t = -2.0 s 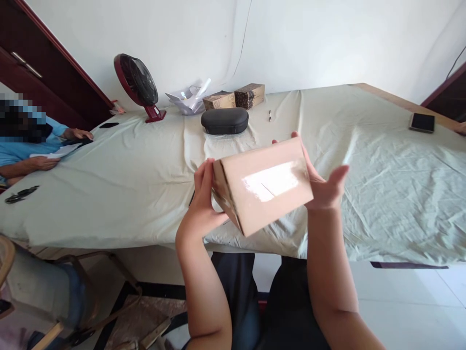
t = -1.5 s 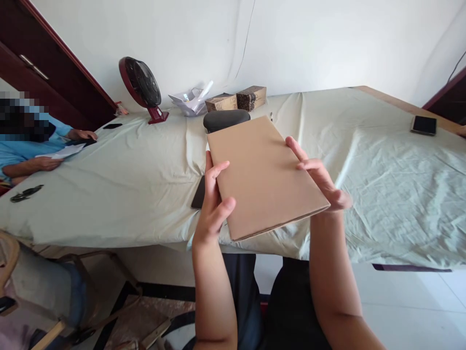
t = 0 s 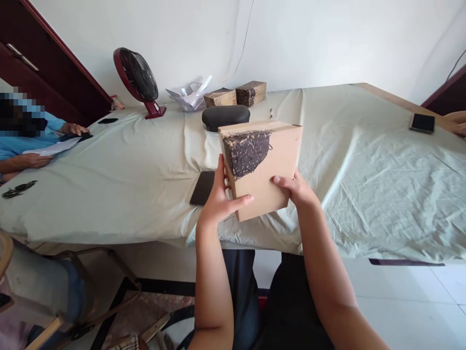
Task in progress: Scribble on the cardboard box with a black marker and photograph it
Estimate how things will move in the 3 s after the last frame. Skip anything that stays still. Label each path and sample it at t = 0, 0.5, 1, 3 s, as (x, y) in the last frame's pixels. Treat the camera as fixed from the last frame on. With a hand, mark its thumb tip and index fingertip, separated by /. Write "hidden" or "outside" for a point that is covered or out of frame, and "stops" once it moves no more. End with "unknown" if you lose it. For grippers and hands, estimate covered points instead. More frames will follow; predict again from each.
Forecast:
cardboard box with black scribbled corner: (261, 169) (268, 161) (275, 153) (240, 154)
right hand: (272, 178)/(267, 158) (273, 196)/(275, 191) (281, 182)/(289, 139) (272, 198)/(277, 146)

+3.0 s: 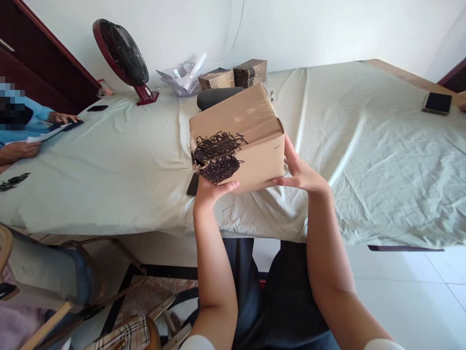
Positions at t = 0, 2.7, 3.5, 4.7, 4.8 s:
cardboard box with black scribbled corner: (237, 139) hidden (241, 140) (260, 150) (261, 151)
right hand: (272, 186)/(278, 129) (256, 214)/(260, 139) (240, 182)/(287, 113) unknown

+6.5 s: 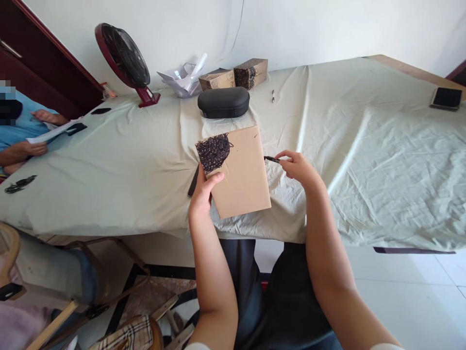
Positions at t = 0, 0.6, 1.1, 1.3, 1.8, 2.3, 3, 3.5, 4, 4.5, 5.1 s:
cardboard box with black scribbled corner: (236, 171) (264, 166) (265, 168) (263, 168) (246, 168) (229, 164) (230, 165) (231, 165) (237, 163) (230, 166) (224, 166)
black marker: (278, 160) (380, 145) (364, 157) (359, 156) (371, 128) (274, 163) (270, 164) hidden hidden hidden (260, 155)
left hand: (223, 173)/(215, 155) (248, 205)/(223, 147) (248, 207)/(224, 148) (247, 205)/(222, 148) (238, 199)/(210, 148) (226, 181)/(205, 151) (226, 184)/(206, 153) (225, 184)/(204, 152) (231, 181)/(208, 150) (226, 184)/(205, 153) (222, 183)/(198, 153)
right hand: (281, 165)/(275, 162) (379, 128)/(364, 144) (316, 144)/(319, 164) (314, 151)/(317, 165) (377, 118)/(352, 113) (281, 169)/(276, 166) (269, 164)/(265, 160) (264, 159)/(260, 158) (261, 159)/(259, 159) (256, 160)/(250, 159) (253, 161)/(249, 163)

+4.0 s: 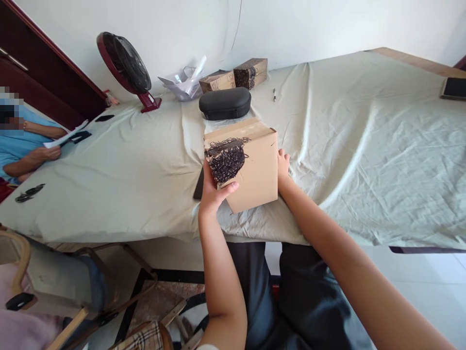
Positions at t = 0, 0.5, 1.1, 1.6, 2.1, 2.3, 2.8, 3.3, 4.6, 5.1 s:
cardboard box with black scribbled corner: (242, 164) (236, 168) (230, 168) (230, 168) (229, 168) (229, 169) (229, 162) (236, 148) hidden (236, 150)
black marker: hidden hidden (266, 155) (265, 153) (269, 157) (271, 154) (289, 165) stops
black smartphone: (199, 186) hidden hidden hidden hidden hidden hidden (200, 185) (208, 165) (187, 175)
left hand: (238, 183)/(213, 152) (233, 186)/(210, 156) (229, 186)/(203, 155) (228, 186)/(202, 157) (228, 187)/(203, 157) (227, 187)/(203, 158) (208, 178)/(207, 162) (213, 184)/(192, 186) (226, 168)/(201, 164) (197, 175)/(173, 170)
right hand: (266, 159)/(264, 160) (261, 161)/(254, 160) (258, 162)/(254, 164) (259, 160)/(253, 158) (265, 161)/(264, 157) (266, 162)/(265, 157) (248, 183)/(248, 142) (248, 173)/(263, 135) unknown

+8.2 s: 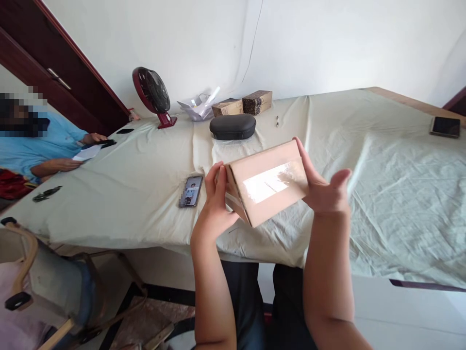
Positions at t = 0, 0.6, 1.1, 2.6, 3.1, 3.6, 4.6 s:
cardboard box with black scribbled corner: (267, 182) (250, 180) (261, 166) (264, 160) (262, 170) (255, 175) (271, 170)
left hand: (248, 206)/(218, 164) (223, 184)/(219, 171) (251, 207)/(243, 184) (236, 169)/(248, 169) (240, 178)/(233, 166) (245, 191)/(232, 163) (251, 216)/(232, 168)
right hand: (344, 173)/(291, 139) (287, 179)/(275, 159) (281, 169)/(272, 168) (306, 163)/(291, 148) (292, 171)/(271, 155) (287, 180)/(284, 146) (282, 200)/(274, 173)

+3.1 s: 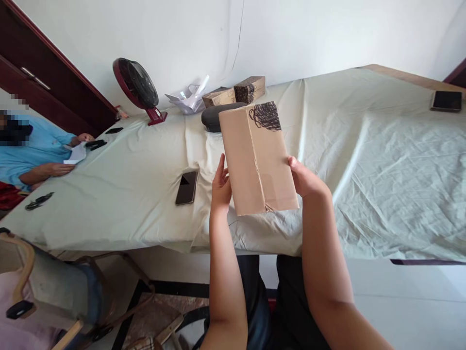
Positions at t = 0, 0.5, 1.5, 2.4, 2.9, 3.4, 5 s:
cardboard box with black scribbled corner: (258, 158) (250, 164) (267, 158) (257, 161) (257, 160) (253, 161) (250, 161)
left hand: (235, 170)/(227, 157) (240, 182)/(225, 154) (248, 207)/(226, 159) (201, 177)/(188, 178) stops
right hand: (288, 157)/(266, 142) (283, 167)/(280, 131) (280, 189)/(270, 161) (267, 181)/(275, 139) (268, 180)/(274, 142) (265, 181)/(272, 142) (264, 182)/(269, 145)

